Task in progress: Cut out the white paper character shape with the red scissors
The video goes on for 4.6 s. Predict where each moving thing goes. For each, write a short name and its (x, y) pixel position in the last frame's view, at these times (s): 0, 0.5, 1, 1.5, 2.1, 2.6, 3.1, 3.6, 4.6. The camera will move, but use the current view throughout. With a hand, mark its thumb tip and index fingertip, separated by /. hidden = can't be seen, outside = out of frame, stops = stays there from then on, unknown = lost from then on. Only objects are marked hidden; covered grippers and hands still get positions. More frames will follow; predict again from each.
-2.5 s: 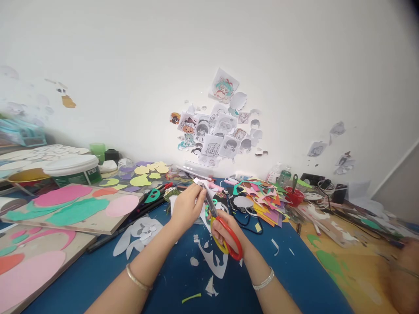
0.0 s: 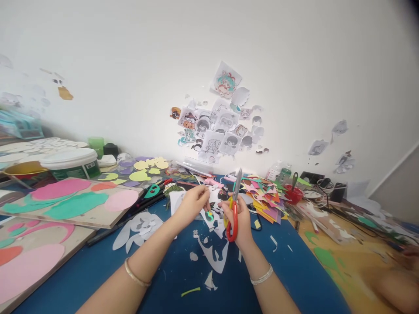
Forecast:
small white paper cutout: (206, 190) (211, 200) (145, 231) hidden hidden hidden hidden hidden hidden
left hand: (211, 193)/(207, 200) (211, 203)/(207, 210) (148, 232)/(152, 229) (148, 226)/(150, 220) (215, 207)/(207, 215) (206, 193)/(202, 193) (188, 184)/(188, 185) (183, 174)/(175, 188) (172, 164)/(179, 178)
right hand: (221, 204)/(228, 196) (222, 205)/(229, 196) (217, 209)/(226, 197) (217, 208)/(225, 196) (214, 211)/(220, 198) (225, 201)/(231, 194) (231, 198)/(236, 191) stops

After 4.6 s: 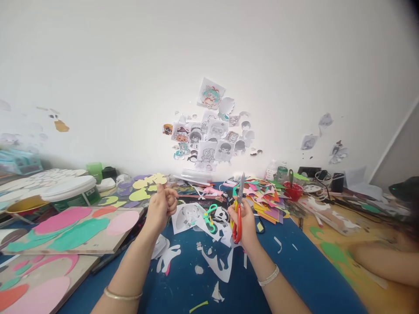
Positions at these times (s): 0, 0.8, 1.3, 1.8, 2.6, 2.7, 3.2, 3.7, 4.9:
red and yellow scissors: (238, 214) (246, 210) (253, 207) (242, 210) (225, 228) (225, 231) (223, 234) (222, 235) (224, 222)
white paper sheet with cut holes: (220, 264) (220, 264) (229, 248) (206, 208) (180, 212) (180, 214) (179, 214) (185, 218) (195, 204)
left hand: (168, 181)/(176, 193) (209, 208)/(206, 210) (226, 254)/(224, 261) (203, 201)/(201, 210) (173, 188)/(168, 194) (174, 189)/(167, 195) (172, 187)/(167, 196) (189, 192)/(188, 206) (189, 190)/(188, 195)
right hand: (227, 207)/(234, 197) (237, 201)/(243, 195) (244, 198)/(252, 193) (234, 203)/(235, 197) (216, 228)/(218, 209) (213, 231)/(215, 212) (210, 242)/(211, 218) (210, 244)/(211, 222) (217, 219)/(221, 210)

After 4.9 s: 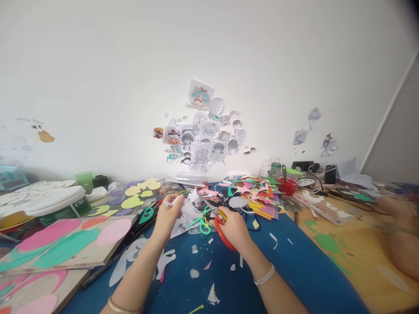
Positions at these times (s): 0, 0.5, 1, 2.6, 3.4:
red and yellow scissors: (219, 222) (215, 221) (222, 218) (216, 214) (215, 214)
white paper sheet with cut holes: (189, 208) (195, 216) (196, 222) (204, 246) (204, 246)
left hand: (180, 193)/(180, 199) (191, 211)/(195, 212) (183, 207)/(188, 203) (173, 201)/(166, 202) (165, 187)/(163, 209)
right hand: (211, 221)/(215, 211) (210, 222)/(214, 214) (216, 215)/(220, 208) stops

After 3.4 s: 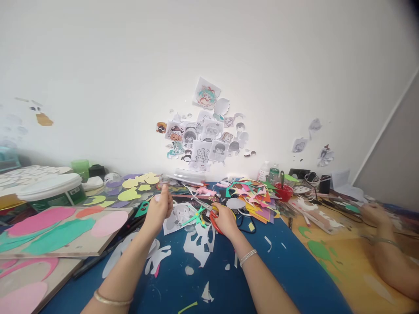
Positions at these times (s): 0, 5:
red and yellow scissors: (212, 214) (232, 206)
right hand: (215, 216)/(212, 205) (231, 203)/(233, 199)

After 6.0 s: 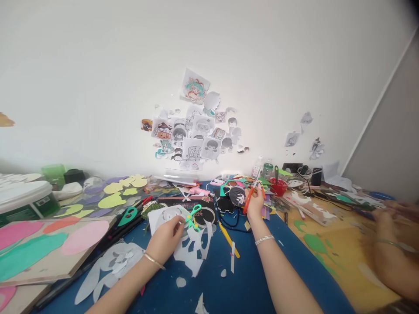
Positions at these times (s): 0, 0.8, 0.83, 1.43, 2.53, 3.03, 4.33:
red and yellow scissors: (251, 194) (238, 201) (237, 201) (223, 209) (204, 229) (226, 207) (263, 239)
white paper sheet with cut holes: (191, 248) (196, 247) (196, 248) (191, 236) (183, 233) (211, 217) (239, 224)
left hand: (183, 224)/(185, 226) (187, 235)/(188, 231) (187, 235)/(188, 232) (179, 224)/(179, 221) (181, 220)/(182, 224) (185, 236)/(189, 235) (210, 278)/(212, 249)

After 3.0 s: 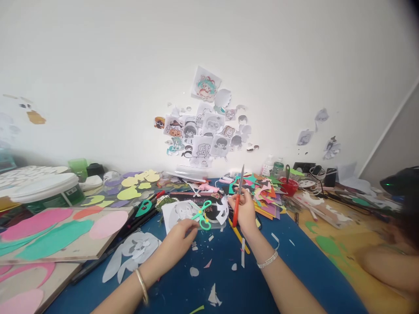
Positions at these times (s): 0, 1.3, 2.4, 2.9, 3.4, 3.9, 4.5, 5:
red and yellow scissors: (238, 202) (273, 235) (277, 238) stops
white paper sheet with cut holes: (223, 211) (250, 219) stops
small green scissors: (202, 215) (202, 215) (202, 215) (202, 215) (202, 215) (202, 215) (213, 195) (210, 193)
white paper with printed character: (178, 214) (178, 214) (178, 214) (178, 214) (178, 214) (178, 214) (191, 202) (188, 203)
round black tin: (213, 212) (213, 212) (213, 212) (213, 212) (213, 212) (213, 212) (225, 196) (222, 194)
left hand: (197, 228)/(200, 228) (221, 269)/(222, 242) (213, 248)/(204, 230) (212, 239)/(208, 225) (209, 232)/(201, 218) (215, 237)/(212, 221) (215, 234)/(213, 223) (218, 232)/(215, 220)
right hand: (229, 198)/(235, 189) (277, 240)/(267, 222) (223, 239)/(218, 224) (220, 234)/(214, 224) (215, 225)/(209, 217) (216, 218)/(210, 212) (215, 215)/(210, 203) (215, 206)/(208, 204)

